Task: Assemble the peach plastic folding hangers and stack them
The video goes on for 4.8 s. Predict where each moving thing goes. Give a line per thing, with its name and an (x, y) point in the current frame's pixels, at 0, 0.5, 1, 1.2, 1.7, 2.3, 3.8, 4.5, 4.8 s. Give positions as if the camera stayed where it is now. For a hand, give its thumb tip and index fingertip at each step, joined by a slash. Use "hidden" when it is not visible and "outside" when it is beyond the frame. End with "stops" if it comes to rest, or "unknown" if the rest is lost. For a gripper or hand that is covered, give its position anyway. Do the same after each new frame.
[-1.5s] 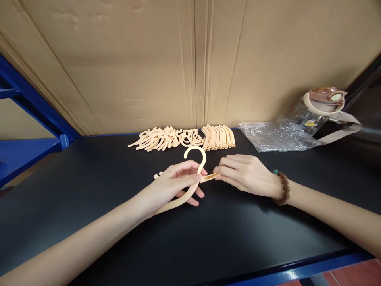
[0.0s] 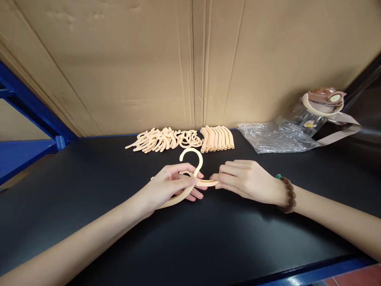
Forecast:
peach hanger arm with hook: (181, 196) (188, 180) (190, 182) (190, 182) (199, 192) (203, 191) (216, 175) stops
peach curved hanger arm: (213, 184) (216, 180) (219, 180) (219, 178) (219, 164) (214, 158) (214, 159) (214, 162) (212, 164)
left hand: (204, 178)/(205, 179) (204, 181)/(203, 174) (199, 184)/(188, 190) (199, 185)/(189, 188) (209, 194)/(199, 196) (209, 194)/(204, 186) (195, 177)/(191, 164) (195, 190)/(193, 177) (178, 180)/(186, 176)
right hand: (217, 185)/(215, 181) (218, 185)/(214, 183) (218, 186)/(218, 181) (219, 182)/(219, 177) (217, 185)/(208, 176) (215, 181)/(214, 176) (220, 183)/(221, 170) (221, 183)/(221, 171) (222, 179)/(222, 178)

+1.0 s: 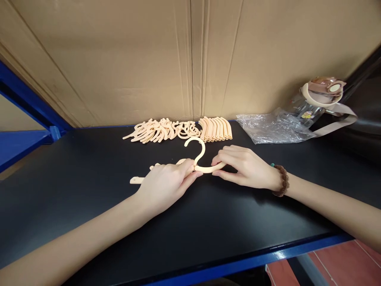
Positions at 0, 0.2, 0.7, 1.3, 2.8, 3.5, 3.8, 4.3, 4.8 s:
peach hanger arm with hook: (188, 170) (188, 170) (197, 179) (201, 179) (214, 163) (215, 162) (212, 164) (211, 168) (210, 168)
peach curved hanger arm: (215, 168) (216, 166) (216, 152) (211, 146) (211, 148) (212, 152) (210, 153) stops
left hand: (196, 172)/(185, 178) (197, 173)/(186, 176) (206, 181)/(196, 183) (206, 181)/(201, 174) (193, 166)/(189, 153) (192, 178)/(191, 166) (176, 169)/(184, 165) (168, 168)/(176, 167) (173, 168)/(177, 168)
right hand: (215, 173)/(215, 170) (216, 170)/(216, 165) (214, 171)/(205, 163) (211, 168)/(211, 164) (217, 171)/(218, 159) (218, 171)/(218, 160) (218, 168)/(219, 167) (218, 173)/(218, 171) (218, 173)/(216, 170)

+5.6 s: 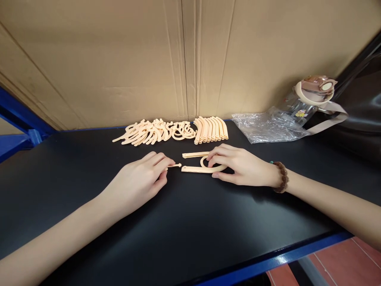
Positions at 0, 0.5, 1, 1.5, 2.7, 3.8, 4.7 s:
peach hanger arm with hook: (207, 170) (207, 170) (208, 172) (204, 177) (203, 178) (202, 170) (201, 176)
peach curved hanger arm: (204, 154) (204, 154) (205, 153) (201, 147) (199, 141) (202, 133) (200, 140)
small peach hanger clip: (173, 165) (168, 165) (168, 162) (166, 160) (173, 170) (173, 172) (170, 175)
left hand: (166, 170)/(173, 168) (165, 167)/(168, 166) (164, 160)/(167, 160) (172, 165)/(163, 162) (172, 173)/(167, 179) (180, 176)/(169, 181) (186, 183)/(164, 186)
right hand: (214, 175)/(213, 173) (215, 175)/(214, 173) (216, 176)/(221, 175) (214, 180)/(217, 179) (213, 178)/(216, 175) (211, 170)/(215, 167) (210, 174)/(213, 172)

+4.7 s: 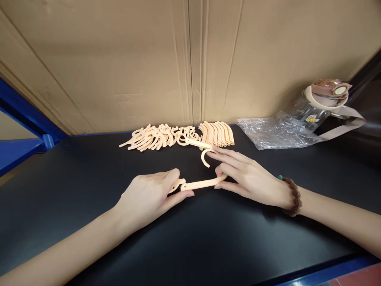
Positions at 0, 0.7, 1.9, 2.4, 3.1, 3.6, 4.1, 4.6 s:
small peach hanger clip: (176, 184) (178, 185) (177, 188) (177, 187) (177, 189) (177, 192) (177, 165) (190, 167)
left hand: (192, 191)/(169, 194) (191, 191)/(171, 193) (188, 194)/(170, 195) (189, 194)/(171, 195) (190, 193)/(169, 192) (187, 192)/(172, 193) (171, 179)/(184, 176) (189, 193)/(189, 185)

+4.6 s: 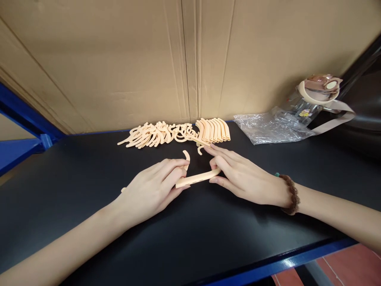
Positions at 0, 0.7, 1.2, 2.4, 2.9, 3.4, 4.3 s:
peach hanger arm with hook: (202, 177) (188, 198) (179, 183) (184, 167) (185, 166) (189, 159) (183, 162)
peach curved hanger arm: (204, 144) (200, 157) (217, 169) (193, 193) (194, 191) (196, 186) (196, 192)
small peach hanger clip: (186, 162) (173, 190) (180, 160) (195, 170) (197, 168) (201, 161) (189, 166)
small peach hanger clip: (124, 190) (124, 190) (124, 190) hidden (163, 169) (170, 170) (193, 176)
left hand: (186, 187)/(186, 179) (171, 202)/(186, 190) (190, 176)/(189, 164) (169, 170)/(179, 164) (157, 170)/(164, 166) (151, 176)/(164, 176) (189, 187)/(184, 189)
right hand: (212, 179)/(215, 177) (212, 182)/(202, 176) (204, 209)/(203, 201) (206, 194)/(196, 182) (209, 190)/(195, 174) (210, 189)/(197, 184) (206, 199)/(193, 168)

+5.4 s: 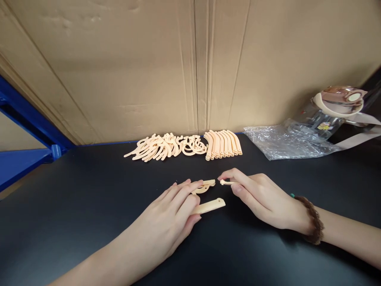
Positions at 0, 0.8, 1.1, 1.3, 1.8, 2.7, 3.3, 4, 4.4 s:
small peach hanger clip: (228, 183) (230, 194) (229, 194) (230, 193) (231, 196) (230, 201) (229, 202) (228, 198) (228, 196)
left hand: (197, 214)/(198, 211) (196, 210)/(197, 216) (195, 211)/(198, 216) (194, 211)/(198, 214) (196, 212)/(204, 214) (196, 215)/(205, 216) (195, 217)/(204, 217) (196, 215)/(202, 216) (194, 214)/(200, 215)
right hand: (231, 185)/(222, 185) (223, 206)/(229, 205) (222, 204)/(229, 207) (222, 203)/(235, 208) (225, 203)/(238, 212) (227, 206)/(239, 210) (228, 208)/(239, 210) (224, 204)/(234, 208) (223, 203)/(238, 207)

